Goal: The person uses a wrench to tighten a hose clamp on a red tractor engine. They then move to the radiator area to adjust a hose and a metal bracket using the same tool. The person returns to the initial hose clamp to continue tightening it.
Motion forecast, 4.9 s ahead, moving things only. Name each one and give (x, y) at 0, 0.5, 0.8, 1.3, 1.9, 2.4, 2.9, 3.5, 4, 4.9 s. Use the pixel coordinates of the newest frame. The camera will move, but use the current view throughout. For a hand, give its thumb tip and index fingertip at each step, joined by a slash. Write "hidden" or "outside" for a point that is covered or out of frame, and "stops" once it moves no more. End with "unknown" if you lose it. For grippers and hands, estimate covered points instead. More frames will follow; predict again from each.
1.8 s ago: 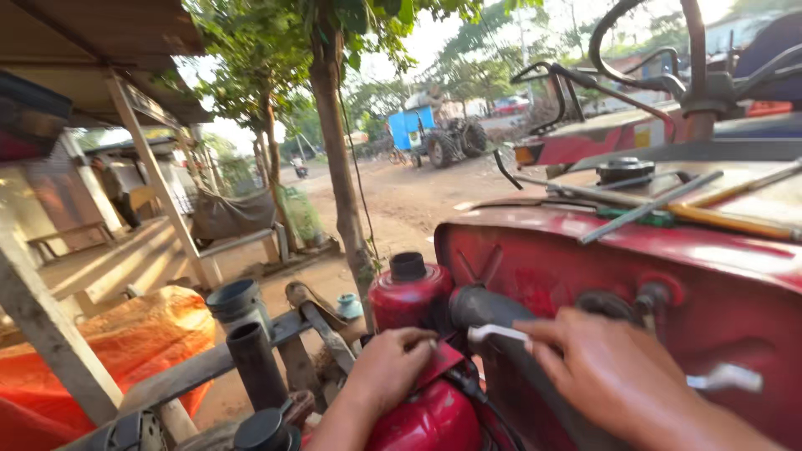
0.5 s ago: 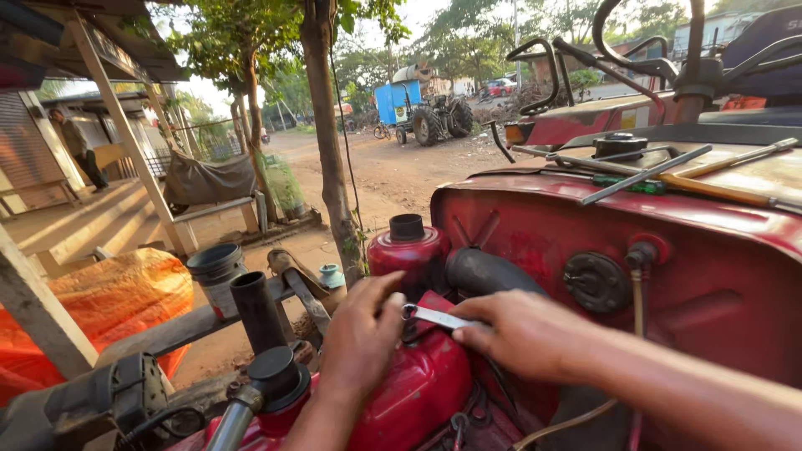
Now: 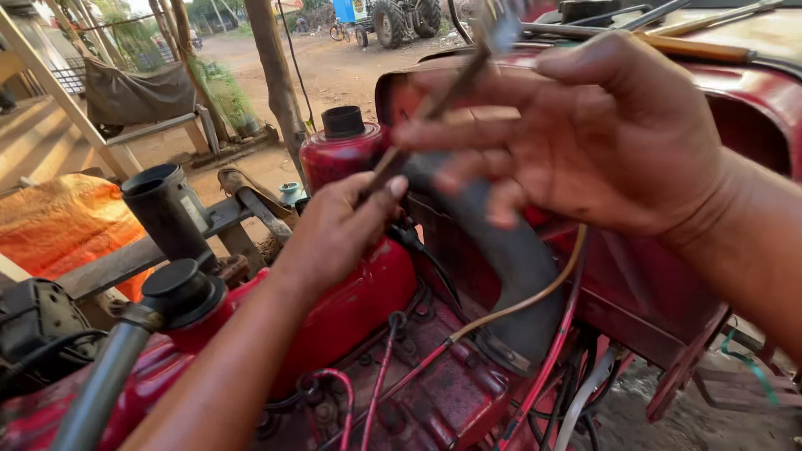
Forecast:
silver double-ended ring wrench: (439, 103) (411, 101) (417, 114) (390, 119) (380, 125) (382, 137) (384, 126) (385, 127) (378, 129) (433, 171)
left hand: (399, 185)/(398, 205) (393, 192)/(391, 193) (403, 188)/(389, 198) (382, 179)/(370, 191) (380, 185)/(370, 187) (384, 201)/(371, 206) (385, 205)/(370, 210) (383, 213)/(378, 201) (372, 199)/(361, 209) (378, 191)/(368, 202)
right hand: (486, 102)/(417, 98) (393, 115)/(423, 124) (397, 121)/(431, 138) (376, 126)/(398, 141) (375, 134)/(384, 138) (372, 138)/(385, 149) (370, 126)/(388, 134) (370, 117)/(387, 133) (366, 126)/(382, 143) (410, 173)/(418, 184)

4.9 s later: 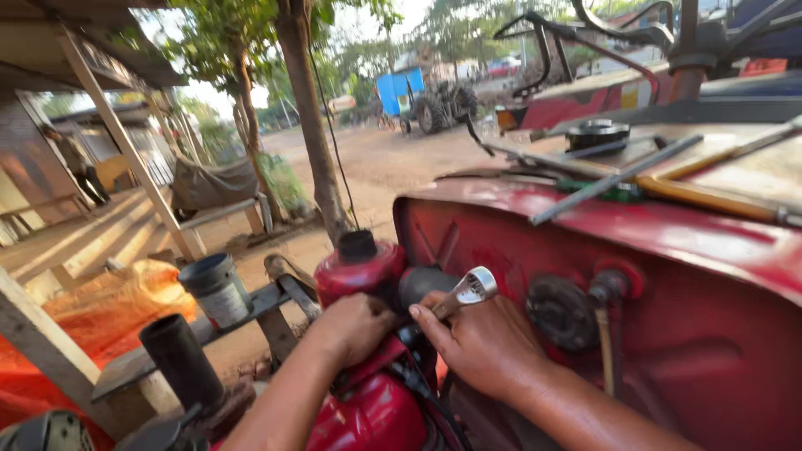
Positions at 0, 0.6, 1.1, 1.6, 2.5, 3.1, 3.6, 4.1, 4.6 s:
silver double-ended ring wrench: (445, 307) (396, 258) (433, 292) (389, 253) (427, 281) (387, 255) (395, 256) (433, 298) (437, 292)
left hand: (395, 316)/(387, 325) (394, 332)/(397, 336) (398, 321)/(391, 333) (400, 319)/(390, 329) (400, 321)/(390, 332) (396, 322)/(385, 333) (394, 322)/(385, 333) (398, 327)/(391, 333) (410, 331)/(401, 327)
right hand: (417, 312)/(431, 319) (373, 260)/(404, 278) (407, 308)/(424, 317) (369, 271)/(404, 283) (389, 285)/(412, 305) (358, 213)/(379, 234) (360, 240)/(405, 256) (399, 273)/(422, 295) (420, 224)/(420, 251)

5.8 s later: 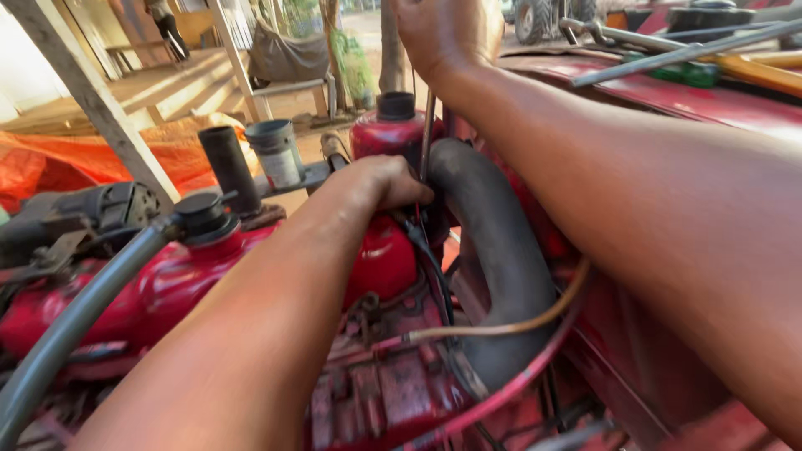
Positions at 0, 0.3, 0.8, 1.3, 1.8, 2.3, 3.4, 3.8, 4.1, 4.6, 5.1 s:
silver double-ended ring wrench: (431, 103) (434, 123) (460, 125) (466, 159) (424, 131) (443, 131) (496, 130) (520, 130) (512, 135) (511, 135) (479, 154)
left hand: (432, 203)/(418, 201) (434, 206)/(423, 202) (449, 205)/(417, 199) (442, 234)/(428, 206) (448, 233)/(428, 206) (448, 242)/(428, 208) (432, 222)/(426, 203) (431, 228)/(426, 214) (433, 218)/(428, 207) (434, 229)/(428, 205) (426, 204)/(419, 204)
right hand: outside/(412, 11) (425, 36)/(423, 80) (446, 43)/(433, 98) (498, 63)/(465, 122) (381, 52)/(384, 104) (423, 158)/(459, 184) (463, 121)/(467, 154) (483, 113)/(477, 124) (476, 122)/(472, 128) (471, 117)/(469, 123) (441, 159)/(459, 177)

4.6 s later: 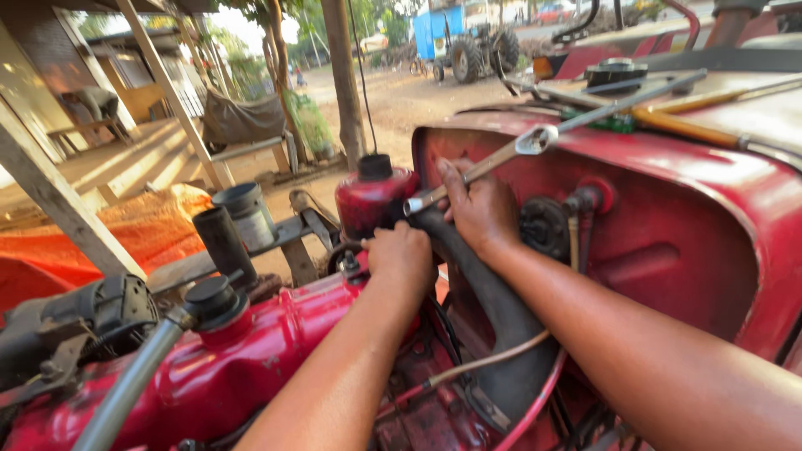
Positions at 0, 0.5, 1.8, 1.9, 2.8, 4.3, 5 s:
silver double-ended ring wrench: (476, 172) (454, 192) (406, 194) (401, 187) (483, 237) (404, 183) (481, 271)
left hand: (422, 262)/(412, 241) (412, 240)/(405, 242) (381, 192)/(382, 212) (382, 190)/(382, 213) (390, 195)/(394, 212) (385, 188)/(384, 206) (391, 190)/(386, 202)
right hand: (441, 162)/(439, 166) (423, 201)/(440, 213) (387, 188)/(413, 213) (386, 191)/(416, 207) (445, 240)/(450, 248) (383, 177)/(413, 184) (446, 265)/(439, 256)

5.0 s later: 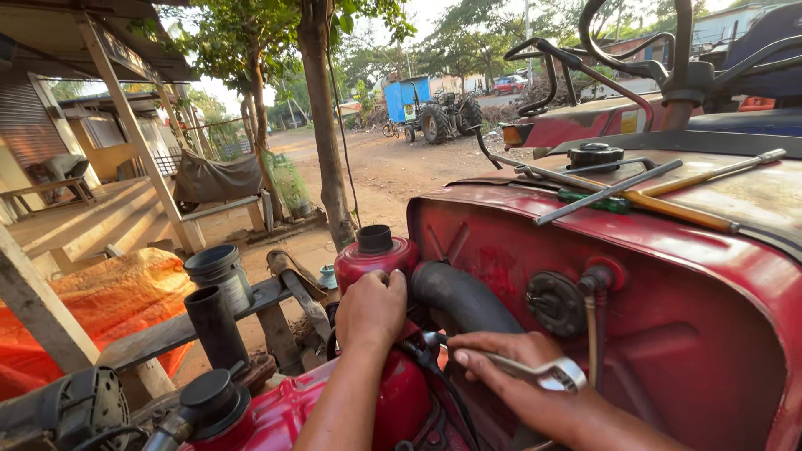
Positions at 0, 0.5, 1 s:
silver double-ended ring wrench: (499, 361) (411, 269) (400, 258)
right hand: (462, 356)/(450, 343) (381, 247)/(403, 271) (401, 273)/(419, 273)

